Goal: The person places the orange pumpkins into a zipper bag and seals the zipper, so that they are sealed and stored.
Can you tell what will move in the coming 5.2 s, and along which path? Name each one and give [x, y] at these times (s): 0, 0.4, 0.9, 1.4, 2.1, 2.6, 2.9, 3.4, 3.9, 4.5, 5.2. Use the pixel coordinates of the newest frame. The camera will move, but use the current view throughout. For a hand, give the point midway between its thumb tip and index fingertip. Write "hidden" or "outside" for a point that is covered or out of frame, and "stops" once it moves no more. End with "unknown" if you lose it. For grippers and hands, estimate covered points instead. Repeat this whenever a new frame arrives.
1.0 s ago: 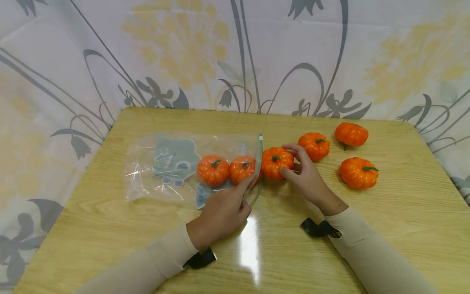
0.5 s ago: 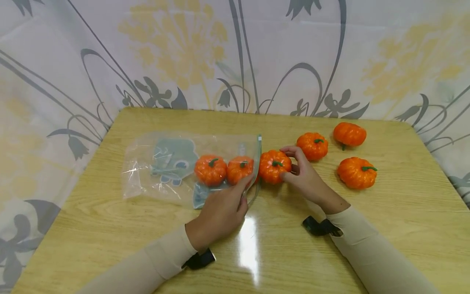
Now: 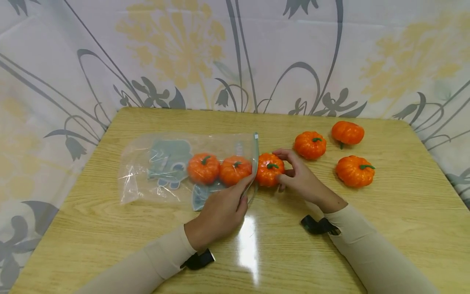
small orange pumpkin: [203, 168] [201, 168] [197, 168] [194, 167] [194, 168] [192, 164] [191, 163] [190, 160] stops
small orange pumpkin: [236, 171] [233, 172] [229, 173] [225, 174] [224, 175] [219, 178] [218, 179] [214, 178] stops
small orange pumpkin: [269, 170] [266, 171] [262, 172] [257, 172] [256, 172] [251, 172] [250, 173] [245, 171] stops
left hand: [253, 185] [254, 185] [255, 186] [258, 189] stops
right hand: [276, 164] [274, 165] [268, 165] [268, 168] [267, 167] [268, 171] [267, 171] [264, 171] [265, 171] [280, 159] [291, 149]

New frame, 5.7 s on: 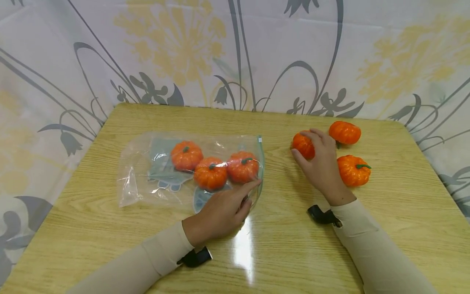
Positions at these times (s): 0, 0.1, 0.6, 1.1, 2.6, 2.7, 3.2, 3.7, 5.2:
small orange pumpkin: [306, 145] [307, 145] [307, 145] [307, 144] [292, 153] [290, 154] [282, 158] [278, 162] [268, 171]
right hand: [299, 143] [300, 143] [306, 138] [309, 139] [293, 150] [292, 151] [284, 155] [279, 159] [269, 169]

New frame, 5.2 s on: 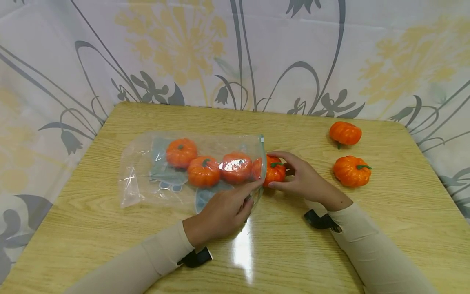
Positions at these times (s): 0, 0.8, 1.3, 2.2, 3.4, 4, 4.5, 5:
small orange pumpkin: [181, 154] [176, 152] [174, 150] [170, 148] [168, 149] stops
small orange pumpkin: [204, 172] [198, 170] [195, 167] [191, 165] [184, 168] stops
small orange pumpkin: [236, 167] [231, 169] [228, 169] [223, 169] [217, 172] stops
small orange pumpkin: [269, 171] [263, 173] [261, 174] [257, 173] [249, 174] stops
right hand: [270, 169] [267, 172] [267, 173] [267, 172] [265, 172] [265, 170] [270, 166] [290, 161]

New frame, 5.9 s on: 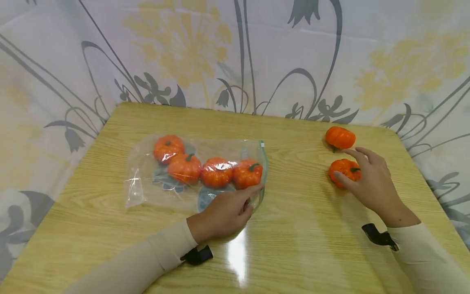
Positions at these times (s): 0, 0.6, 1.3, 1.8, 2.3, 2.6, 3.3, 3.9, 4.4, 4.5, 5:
small orange pumpkin: [217, 172] [217, 172] [217, 172] [217, 172] [217, 172] [217, 172] [217, 172] [216, 163] [219, 159] stops
small orange pumpkin: [248, 174] [248, 174] [248, 174] [248, 174] [248, 174] [248, 174] [248, 174] [245, 161] [245, 160] [245, 159] [244, 155]
small orange pumpkin: [344, 173] [345, 174] [324, 176] [301, 186] [284, 189] [278, 191] [272, 186] [266, 180] [265, 178] [264, 179] [262, 181]
left hand: [260, 195] [259, 195] [260, 195] [260, 195] [260, 193] [259, 191] [258, 186] stops
right hand: [340, 164] [343, 168] [321, 174] [299, 186] [282, 190] [275, 192] [270, 184] [264, 179] stops

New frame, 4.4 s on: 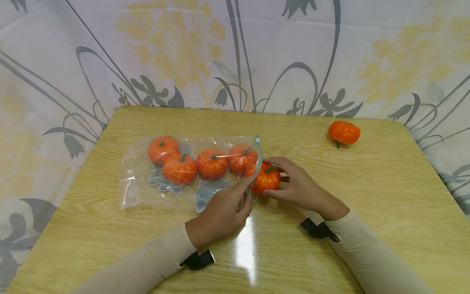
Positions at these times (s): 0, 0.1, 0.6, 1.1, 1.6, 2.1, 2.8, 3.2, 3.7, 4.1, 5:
small orange pumpkin: [264, 178] [263, 178] [261, 181] [259, 182] [258, 180] [253, 179] [245, 179] [239, 179] stops
right hand: [264, 176] [264, 177] [262, 179] [262, 181] [263, 179] [263, 178] [262, 180] [261, 183] [264, 180] [271, 173] [283, 163]

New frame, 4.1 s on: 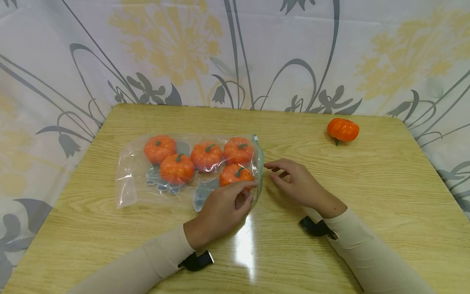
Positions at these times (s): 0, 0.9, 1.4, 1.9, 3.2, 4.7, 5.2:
right hand: [269, 171] [282, 161] [283, 158] [289, 155] [328, 129] [345, 129] [343, 133]

